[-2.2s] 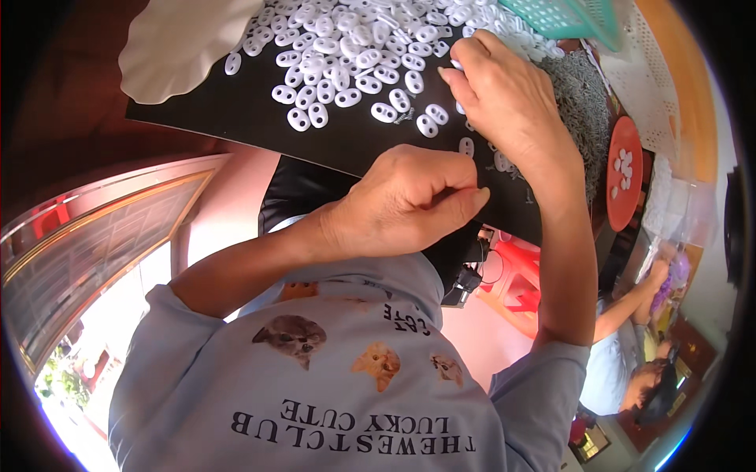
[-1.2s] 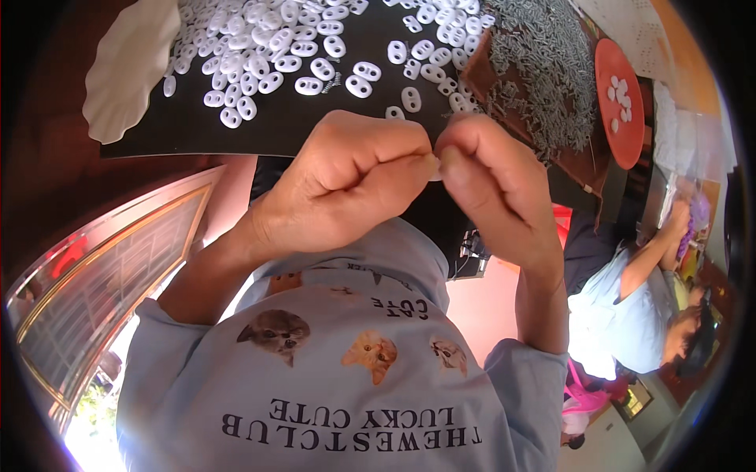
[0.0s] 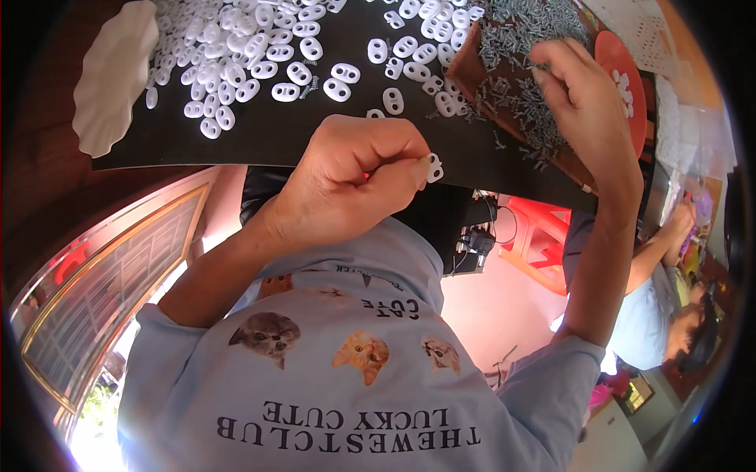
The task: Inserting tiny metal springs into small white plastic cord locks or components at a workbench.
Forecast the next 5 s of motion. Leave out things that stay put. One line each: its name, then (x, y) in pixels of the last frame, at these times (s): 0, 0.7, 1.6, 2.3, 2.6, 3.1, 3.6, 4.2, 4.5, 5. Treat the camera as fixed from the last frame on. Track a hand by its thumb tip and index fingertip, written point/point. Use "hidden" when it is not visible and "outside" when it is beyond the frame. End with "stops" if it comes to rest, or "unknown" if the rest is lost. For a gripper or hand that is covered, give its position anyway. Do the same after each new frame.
white plastic cord lock plunger: (433, 168) (433, 172) (433, 175) (433, 129) (433, 131) (428, 133) (424, 135) (423, 131) (410, 128) (361, 117)
tiny metal spring: hidden hidden hidden (442, 118) (440, 120) (435, 122) (431, 125) (428, 119) (426, 116) (372, 106)
left hand: (423, 168)/(412, 182) (423, 174)/(409, 186) (420, 171)/(407, 185) (410, 136)/(430, 142) (411, 136)/(431, 145) (409, 135)/(425, 153) (405, 136)/(422, 153) (406, 133)/(421, 150) (391, 132)/(407, 149) (345, 124)/(358, 140)
right hand: (545, 73)/(542, 59) (555, 58)/(547, 41) (533, 50)/(533, 45) (457, 116)/(456, 110) (450, 121)/(451, 116) (434, 116)/(446, 126) (437, 117)/(436, 109) (436, 113)/(448, 126) (437, 108)/(436, 107) (397, 44)/(404, 35)

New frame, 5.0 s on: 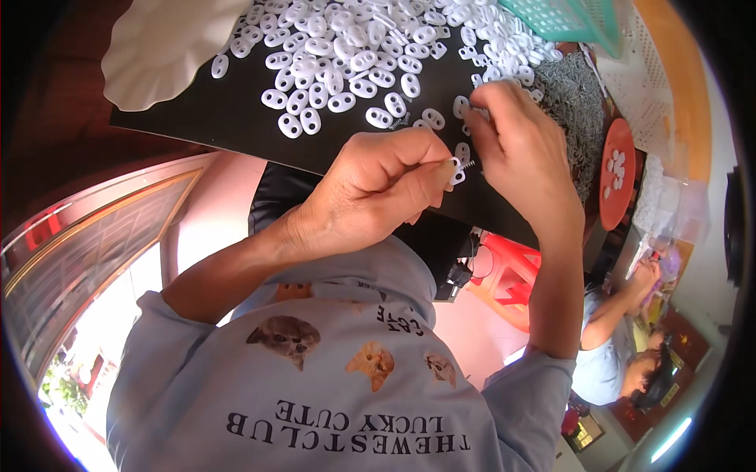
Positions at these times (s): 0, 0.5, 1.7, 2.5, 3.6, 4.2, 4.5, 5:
white plastic cord lock plunger: (456, 171) (454, 169) (431, 175) (444, 192) (464, 181) hidden hidden hidden
tiny metal spring: (468, 165) (467, 164) (447, 167) hidden hidden hidden hidden hidden
white oval cord lock shell: hidden (445, 77) (474, 169) (461, 186) (470, 178) (470, 184) hidden hidden
left hand: (443, 173)/(446, 188) (442, 171)/(443, 185) (405, 164)/(427, 175) (431, 184)/(440, 195) (455, 170)/(454, 188) (453, 171)/(448, 188) (454, 177)/(447, 195) (444, 179)/(441, 199)
right hand: (481, 110)/(489, 105) (461, 77)/(472, 71) (481, 154)/(470, 169) (461, 173)/(473, 192) (445, 186)/(471, 160) (445, 188)/(473, 170) (442, 192)/(470, 174) (437, 194)/(455, 170)

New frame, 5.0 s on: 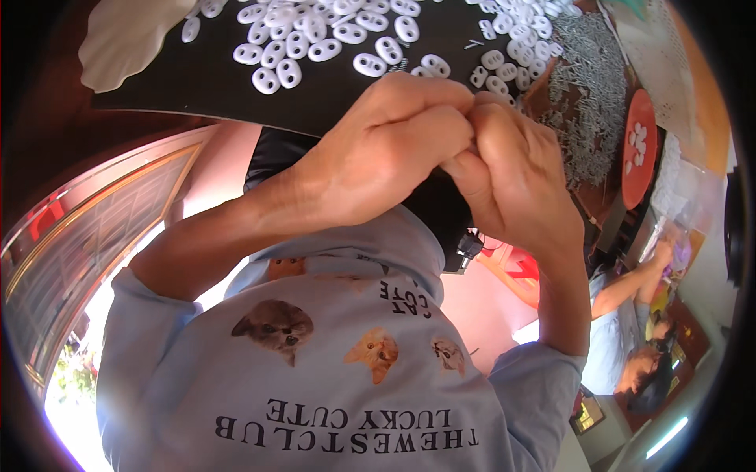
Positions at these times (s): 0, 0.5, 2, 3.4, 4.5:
white plastic cord lock plunger: hidden hidden (483, 23) (501, 179) (499, 165)
left hand: (451, 131)/(449, 156) (444, 137)/(457, 160) (473, 160)/(421, 174) (483, 179)/(471, 190) (479, 163)/(474, 168)
right hand: (444, 151)/(466, 124) (425, 153)/(472, 148) (509, 36)/(512, 32) (553, 158)/(555, 151) (591, 107)/(592, 99)

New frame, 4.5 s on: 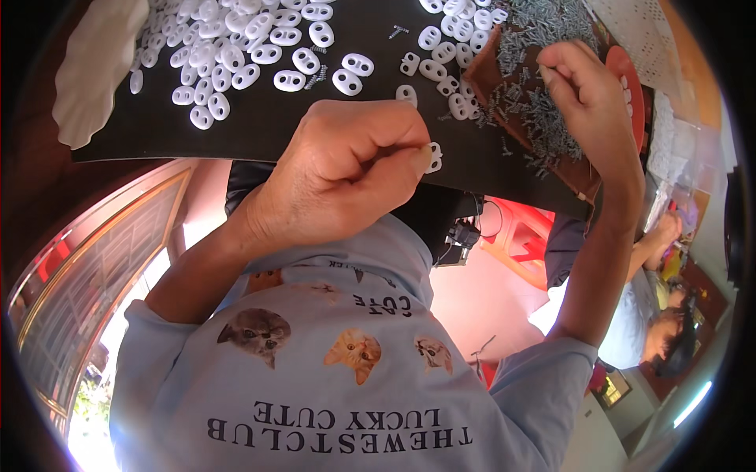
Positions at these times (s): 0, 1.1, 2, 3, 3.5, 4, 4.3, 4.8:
white plastic cord lock plunger: (433, 157) (405, 121) (418, 114) (410, 116) (409, 111) (408, 114) (409, 113) (406, 121)
tiny metal spring: hidden (419, 116) hidden (432, 108) (427, 104) (430, 108) (432, 109) (435, 112)
left hand: (412, 159)/(404, 166) (384, 114)/(416, 122) (387, 113)/(412, 128) (386, 117)/(406, 134) (386, 111)/(410, 126) (393, 115)/(399, 136) (394, 117)/(398, 138) (388, 123)/(397, 140)
right hand: (552, 73)/(551, 64) (448, 110)/(440, 96) (453, 97)/(457, 104) (431, 91)/(432, 91) (434, 86)/(430, 92) (433, 88)/(433, 97) (425, 88)/(426, 102) (444, 102)/(434, 110)

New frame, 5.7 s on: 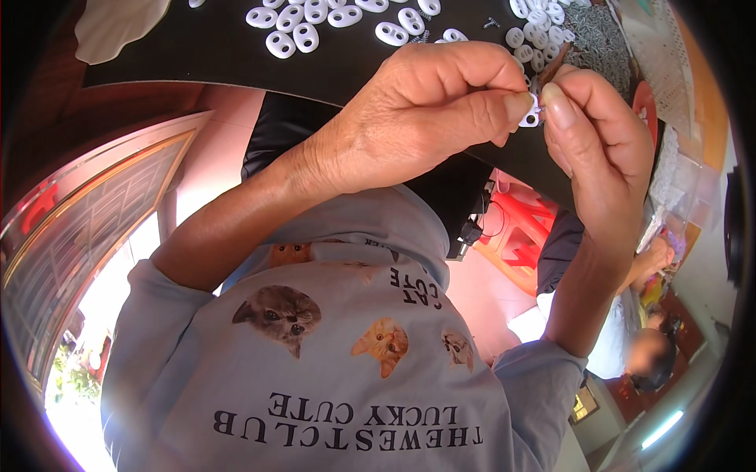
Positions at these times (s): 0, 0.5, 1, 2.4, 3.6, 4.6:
white plastic cord lock plunger: (530, 111) (526, 107) (524, 110) (511, 115) (511, 122) hidden
tiny metal spring: (541, 109) (536, 104) hidden (527, 111) (527, 118) hidden
left hand: (517, 105)/(524, 121) (514, 98)/(515, 121) (515, 105)/(519, 125) (498, 111)/(496, 127) (491, 115)/(493, 130) unknown
right hand: (553, 98)/(541, 95) (550, 106)/(540, 106) (537, 99)/(535, 113) (534, 25)/(535, 11) (533, 70)/(537, 59) (510, 20)/outside

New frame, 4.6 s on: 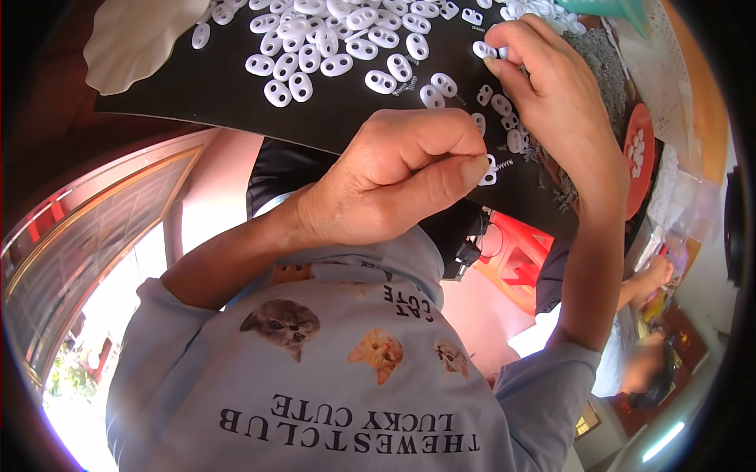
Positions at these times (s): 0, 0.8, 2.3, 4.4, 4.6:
white plastic cord lock plunger: hidden (490, 174) (493, 167) (490, 160) (487, 159)
white oval cord lock shell: hidden hidden (516, 152) (502, 150) (498, 150)
right hand: (498, 60)/(497, 39) (483, 45)/(477, 30) (531, 151)/(514, 149) (514, 144)/(512, 159) (501, 149)/(501, 154)

